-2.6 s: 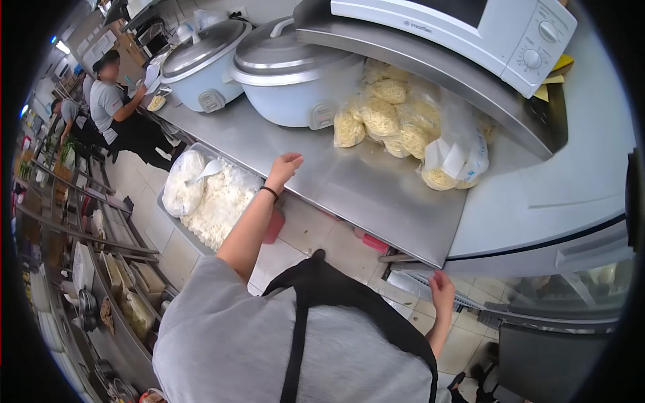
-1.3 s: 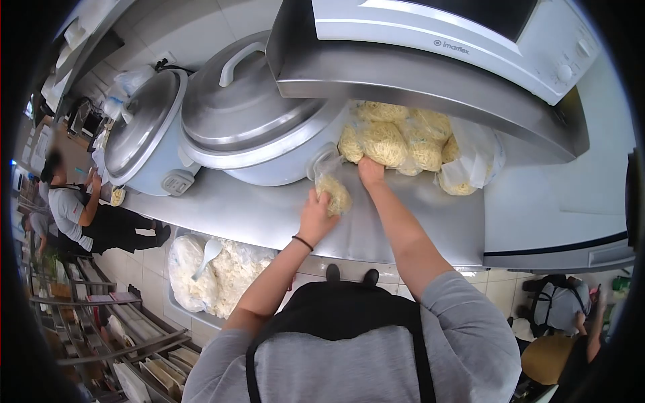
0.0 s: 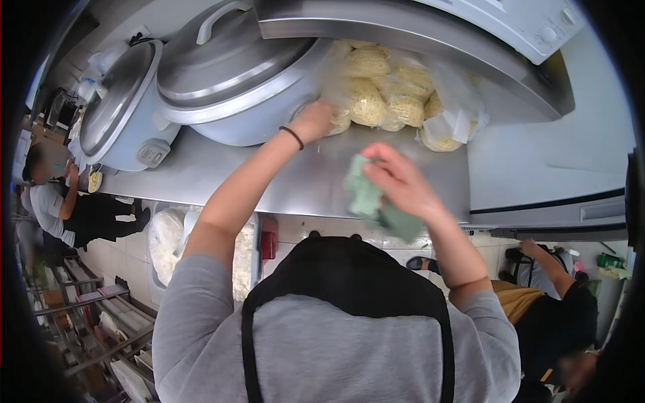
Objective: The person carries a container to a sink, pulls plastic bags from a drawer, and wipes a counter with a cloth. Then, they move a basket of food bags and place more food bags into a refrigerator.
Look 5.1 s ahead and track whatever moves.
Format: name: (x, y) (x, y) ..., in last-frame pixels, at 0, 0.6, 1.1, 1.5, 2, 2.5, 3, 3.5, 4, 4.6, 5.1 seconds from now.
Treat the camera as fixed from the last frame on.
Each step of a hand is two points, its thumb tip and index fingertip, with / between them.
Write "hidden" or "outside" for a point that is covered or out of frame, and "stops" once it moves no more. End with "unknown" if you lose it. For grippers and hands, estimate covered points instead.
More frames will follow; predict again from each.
green cloth: (381, 199) (322, 156) (453, 248) (376, 167) (345, 174) (451, 240) (385, 158) (407, 221) (402, 198) (447, 168) (455, 213)
left hand: (328, 120)/(332, 114) (294, 130)/(297, 123) (283, 175)/(284, 171) (318, 171)/(329, 156) (235, 283)/(338, 281) (333, 239)/(357, 200) (367, 239)/(376, 202) (380, 214)/(393, 193) (413, 227)/(424, 209) (418, 237)/(423, 221) (336, 246)/(347, 229)
right hand: (365, 168)/(360, 164) (299, 171)/(302, 148) (460, 242)/(462, 238) (376, 190)/(368, 181) (350, 197)/(355, 173) (469, 233)/(466, 230) (409, 130)/(413, 121) (424, 221)/(417, 208) (392, 204)/(389, 186) (456, 166)/(466, 156) (482, 200)/(485, 191)

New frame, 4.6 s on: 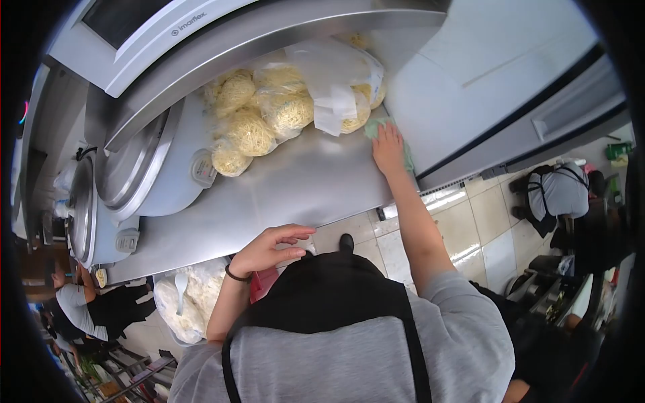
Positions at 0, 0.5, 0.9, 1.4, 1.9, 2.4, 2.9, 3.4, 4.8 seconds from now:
green cloth: (387, 139) (409, 183) (373, 179) (233, 248) (241, 183) (241, 183) hidden hidden hidden
left hand: (303, 251)/(313, 229) (240, 279)/(248, 260) (199, 301)/(204, 287) (191, 307)/(193, 295) (228, 290)/(234, 276) (408, 311)/(419, 301) (475, 324)/(477, 319) (535, 255)/(534, 252) (581, 248)/(579, 248)
right hand: (375, 138)/(382, 122) (407, 166)/(409, 153) (353, 177)/(346, 164) (224, 262)/(208, 258) (278, 224)/(261, 215) (425, 355)/(423, 354) (428, 363)/(429, 361) (475, 334)/(476, 332) (589, 309)/(589, 310)

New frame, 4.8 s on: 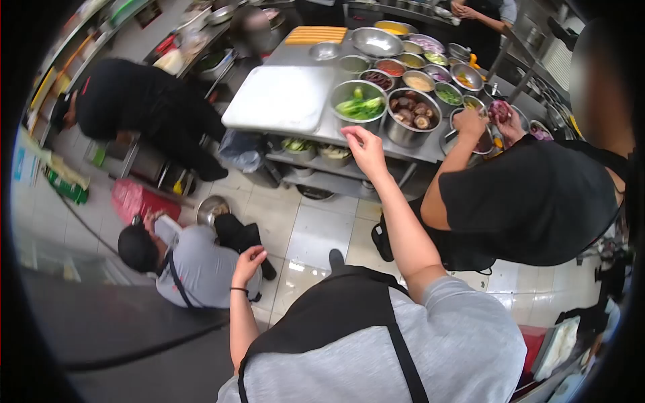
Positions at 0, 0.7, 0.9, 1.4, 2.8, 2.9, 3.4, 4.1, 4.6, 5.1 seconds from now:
long knife with orange handle: hidden hidden hidden hidden (473, 18) (441, 3) (292, 36) (204, 221) (187, 341) (77, 364)
left hand: (266, 251)/(263, 246) (254, 234)/(252, 233) (247, 191)/(246, 194) (270, 181)/(269, 184) (270, 172)/(266, 177) (269, 174)/(265, 179) (276, 101)/(267, 84) (242, 283)/(244, 281) (164, 370)/(149, 372) unknown
right hand: (349, 134)/(345, 129) (406, 24)/(407, 21) (451, 37)/(455, 37) (458, 53)/(460, 54) outside outside outside (209, 182)/(198, 191) (204, 303)/(189, 314) (98, 324)/(88, 333)

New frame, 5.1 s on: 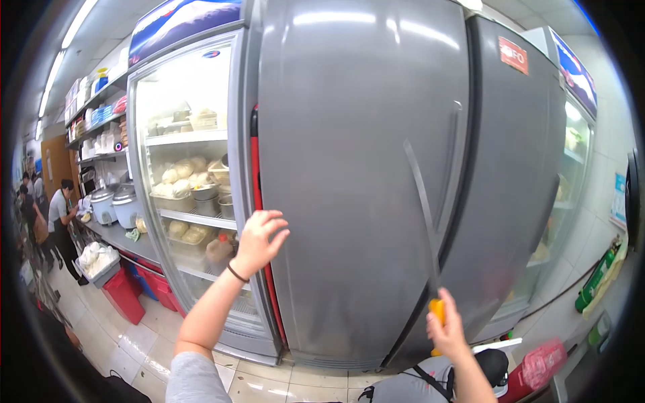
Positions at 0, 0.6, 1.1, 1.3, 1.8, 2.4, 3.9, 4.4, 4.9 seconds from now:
long knife with orange handle: (429, 247) outside outside outside outside outside (381, 23) hidden hidden
white plastic basket: hidden (254, 13) (254, 13) (254, 13) (254, 13) (254, 13) outside hidden hidden
left hand: (286, 230)/(283, 222) (215, 131)/(214, 125) (197, 109)/(196, 107) (192, 105)/(190, 103) (201, 91)/(200, 91) (213, 79)/(212, 78) outside unknown
right hand: (431, 316)/(439, 292) outside outside outside outside outside (383, 30)/(386, 32) unknown

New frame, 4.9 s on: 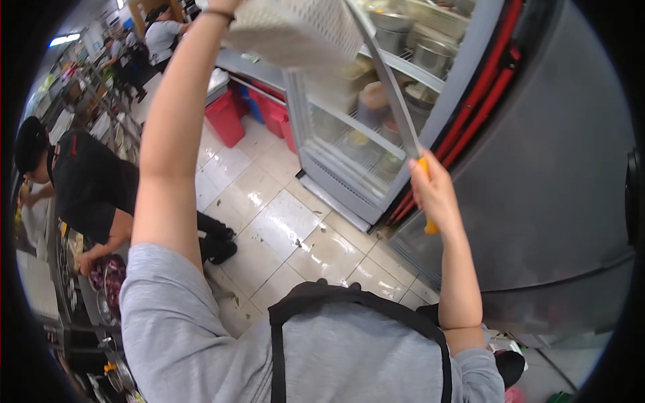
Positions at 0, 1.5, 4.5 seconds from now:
long knife with orange handle: hidden (306, 149) (107, 335)

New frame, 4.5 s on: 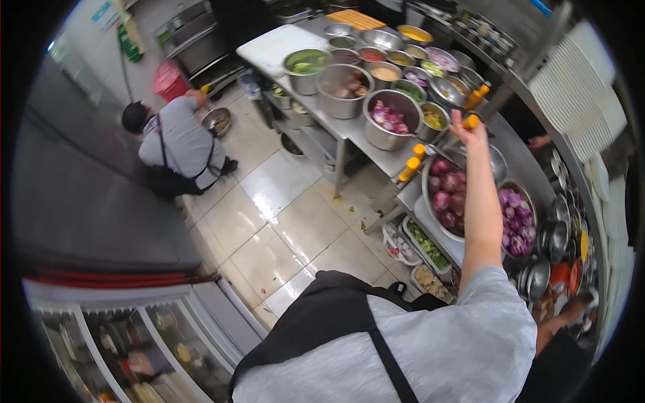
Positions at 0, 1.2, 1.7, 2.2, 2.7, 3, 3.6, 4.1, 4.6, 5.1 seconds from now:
plastic bag of minced filling: hidden outside outside outside outside outside outside (226, 402) (186, 254) hidden
plastic bag of minced filling: hidden outside outside outside outside outside outside (195, 378) (190, 236) hidden
right hand: (469, 110)/(456, 116) (276, 84)/(277, 75) outside outside outside outside outside (180, 385)/(172, 364) (179, 224)/(179, 240) unknown

